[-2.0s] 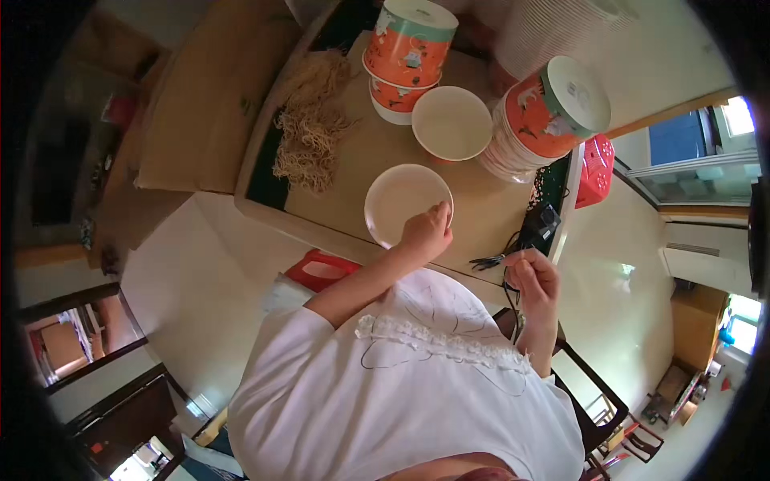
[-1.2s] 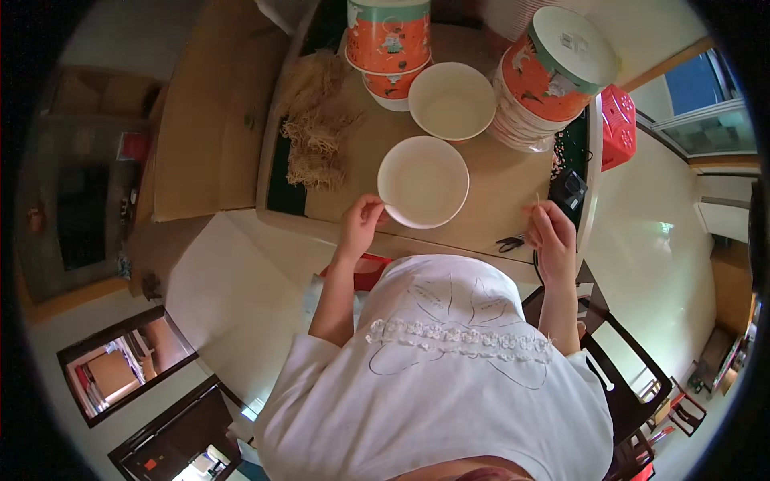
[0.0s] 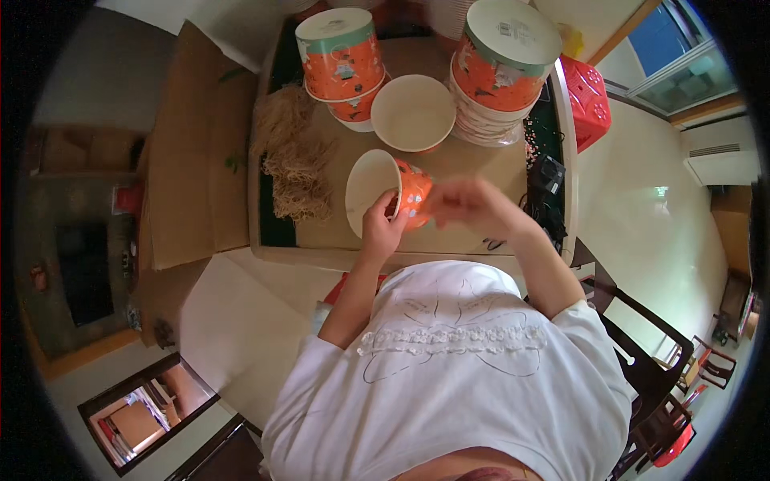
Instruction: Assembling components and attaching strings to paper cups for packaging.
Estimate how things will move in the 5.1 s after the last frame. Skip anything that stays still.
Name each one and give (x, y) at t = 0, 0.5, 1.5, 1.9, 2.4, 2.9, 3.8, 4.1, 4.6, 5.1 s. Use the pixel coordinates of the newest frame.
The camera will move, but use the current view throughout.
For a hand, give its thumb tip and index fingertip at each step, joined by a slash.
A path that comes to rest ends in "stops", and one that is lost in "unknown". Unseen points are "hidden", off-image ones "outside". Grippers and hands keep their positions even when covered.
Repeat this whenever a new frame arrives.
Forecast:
orange printed paper cup: (387, 195) (424, 212) (474, 190) (470, 188) (466, 188) stops
piece of tan twine: (423, 204) (437, 217) (501, 201) (491, 197) (488, 204) (493, 207) (492, 188) (489, 191) (499, 200) (489, 192)
left hand: (408, 208)/(407, 199) (424, 224)/(425, 203) (493, 218)/(493, 192) (486, 219)/(487, 192) (483, 223)/(489, 199) (488, 207)/(488, 204) (485, 188)/(481, 190) (482, 193)/(478, 193) (492, 195)/(487, 179) (495, 213)/(490, 213)
right hand: (436, 214)/(424, 214) (450, 223)/(449, 221) (513, 204)/(511, 201) (505, 197)/(505, 195) (504, 204)/(504, 200) (505, 214)/(503, 208) (510, 176)/(505, 171) (497, 199)/(498, 190) (509, 209)/(505, 203) (491, 184)/(489, 182)

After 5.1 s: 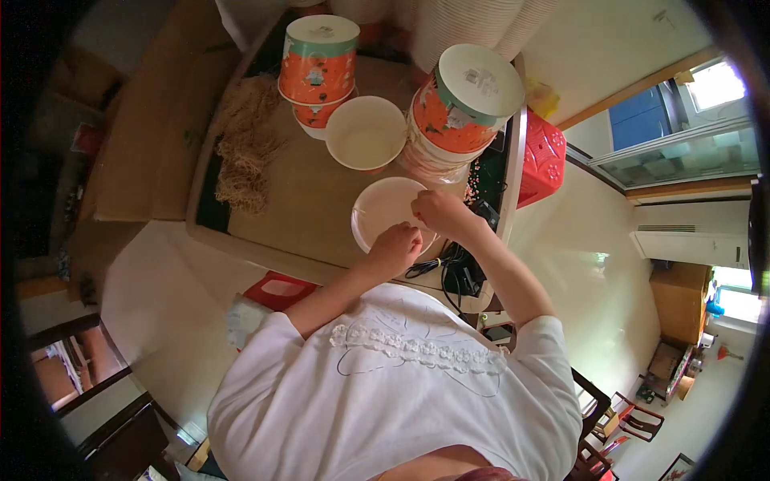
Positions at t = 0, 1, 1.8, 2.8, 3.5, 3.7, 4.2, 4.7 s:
left hand: (419, 245)/(414, 243) (415, 239)/(411, 237) (421, 231)/(418, 227) (416, 225)/(408, 226) (418, 227)/(415, 225) (412, 223)/(416, 228) (411, 215)/(413, 219) (414, 222)/(416, 223)

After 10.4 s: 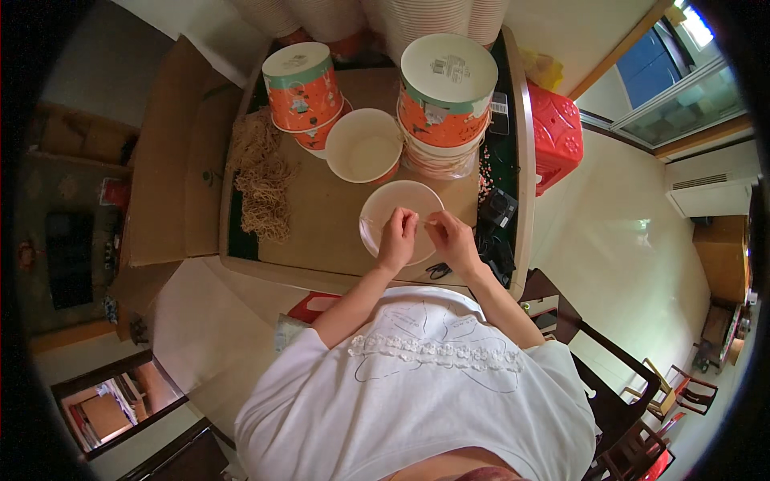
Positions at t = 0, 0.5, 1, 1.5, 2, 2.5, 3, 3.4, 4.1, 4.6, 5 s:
orange printed paper cup: (402, 222) (403, 222) (411, 240) (412, 252) (468, 185) outside (458, 45) (455, 69) (447, 86) stops
piece of tan twine: (422, 222) (426, 223) (437, 239) (423, 246) (464, 174) hidden hidden hidden hidden hidden hidden
left hand: (414, 215)/(413, 220) (421, 221)/(417, 222) (424, 259)/(420, 262) (399, 269)/(394, 265) (394, 208)/(378, 197) (386, 16)/(372, 13) (407, 101)/(396, 90) (438, 157)/(442, 149) (404, 139)/(400, 128) (402, 133)/(388, 118) (463, 109)/(468, 84)
right hand: (432, 229)/(432, 224) (431, 228)/(431, 224) (448, 227)/(448, 223) (452, 227)/(454, 225) (561, 168)/(562, 164) (562, 3)/outside (518, 82)/(515, 74) (514, 97)/(509, 91) (507, 193)/(507, 185) (501, 156)/(499, 159) (495, 140)/(493, 144)

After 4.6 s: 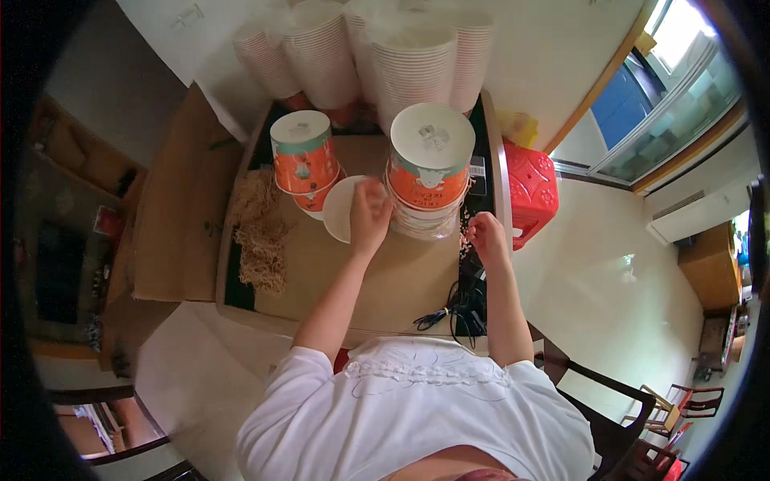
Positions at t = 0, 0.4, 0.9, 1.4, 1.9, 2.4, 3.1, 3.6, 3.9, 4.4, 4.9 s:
orange printed paper cup: (346, 209) (346, 209) (346, 209) (346, 209) (348, 212) (361, 263) (351, 270) stops
piece of tan twine: hidden hidden hidden hidden hidden hidden (217, 261) (328, 305) (342, 303) (387, 315) (366, 319)
left hand: (392, 200)/(380, 186) (443, 179)/(447, 157) (391, 219)/(391, 200) (329, 297)/(329, 293) (303, 291)/(302, 290) (264, 254)/(262, 253) (189, 225)/(187, 226) (320, 291)/(316, 288) (340, 307)/(342, 302) (342, 328)/(342, 328) (358, 321)/(358, 318)
right hand: (478, 216)/(476, 218) (473, 202)/(471, 205) (421, 300)/(419, 297) (457, 299)/(458, 304) (381, 265)/(377, 250) (386, 301)/(384, 295) (364, 288)/(357, 282) (337, 303)/(335, 298) (356, 300)/(354, 301) (446, 300)/(447, 296) (375, 321)/(376, 317)

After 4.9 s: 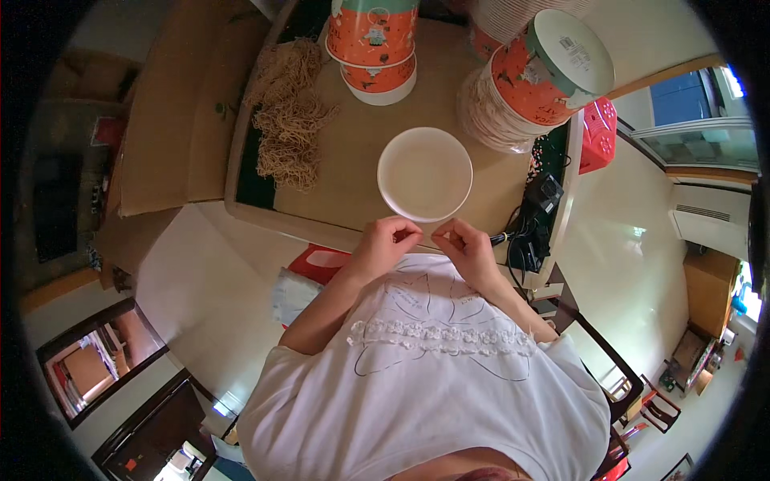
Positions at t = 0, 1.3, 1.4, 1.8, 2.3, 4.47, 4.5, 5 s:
orange printed paper cup: (425, 174) (406, 176) (403, 178) (418, 219) (413, 201) (392, 211) stops
piece of tan twine: (427, 236) (430, 196) (429, 192) (435, 195) (425, 195) (438, 202) (438, 202) (442, 209)
left hand: (418, 237)/(417, 233) (413, 202)/(420, 186) (408, 200)/(412, 180) (407, 199)/(413, 196) (402, 201)/(407, 191) (426, 195)/(423, 203) (424, 193)/(423, 205) (431, 200)/(431, 217)
right hand: (439, 240)/(440, 235) (435, 196)/(435, 198) (433, 191)/(432, 192) (439, 182)/(437, 196) (433, 197)/(434, 200) (449, 206)/(450, 207) (450, 206)/(451, 208) (452, 212)/(451, 208)

